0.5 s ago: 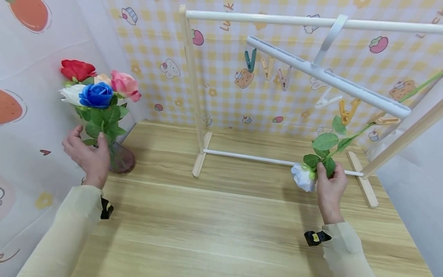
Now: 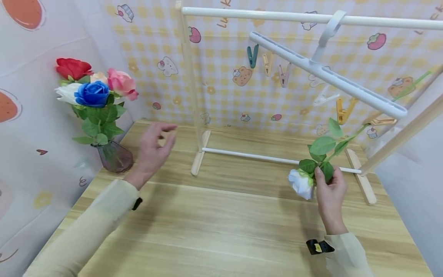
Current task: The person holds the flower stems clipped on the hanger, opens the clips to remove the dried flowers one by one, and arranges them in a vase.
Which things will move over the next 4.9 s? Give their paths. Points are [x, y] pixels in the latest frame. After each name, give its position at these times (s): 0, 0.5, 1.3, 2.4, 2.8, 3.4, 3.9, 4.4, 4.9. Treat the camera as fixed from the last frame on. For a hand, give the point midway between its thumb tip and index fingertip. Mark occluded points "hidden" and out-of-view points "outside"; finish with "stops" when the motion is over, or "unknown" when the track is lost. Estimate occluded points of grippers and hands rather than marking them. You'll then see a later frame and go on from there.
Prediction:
pale blue-white rose with leafy stem: [325, 160] [328, 167] [321, 172] [317, 178] [315, 179] [320, 188] [325, 190] [312, 194] [289, 188]
light orange clothespin: [381, 122] [381, 122] [381, 122] [377, 127] [372, 127] [376, 130] [371, 104] stops
left hand: [172, 129] [280, 134] [361, 128] [370, 134] [366, 134] [365, 134] [319, 149] [264, 158] [237, 156]
right hand: [318, 169] [318, 178] [311, 184] [309, 190] [308, 192] [316, 197] [328, 202] [326, 206] [333, 192]

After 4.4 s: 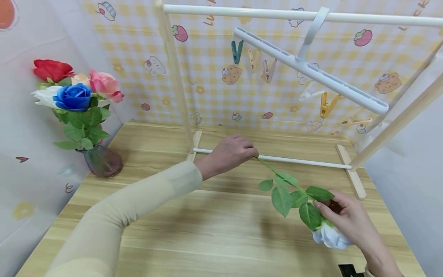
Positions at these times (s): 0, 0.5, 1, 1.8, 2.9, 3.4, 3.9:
pale blue-white rose with leafy stem: [301, 192] [279, 188] [247, 160] [182, 112] [59, 59] [51, 59] [48, 55]
left hand: [254, 158] [227, 157] [186, 154] [130, 136] [67, 117] [59, 115] [61, 114]
right hand: [315, 204] [322, 190] [370, 161] [403, 145] unknown

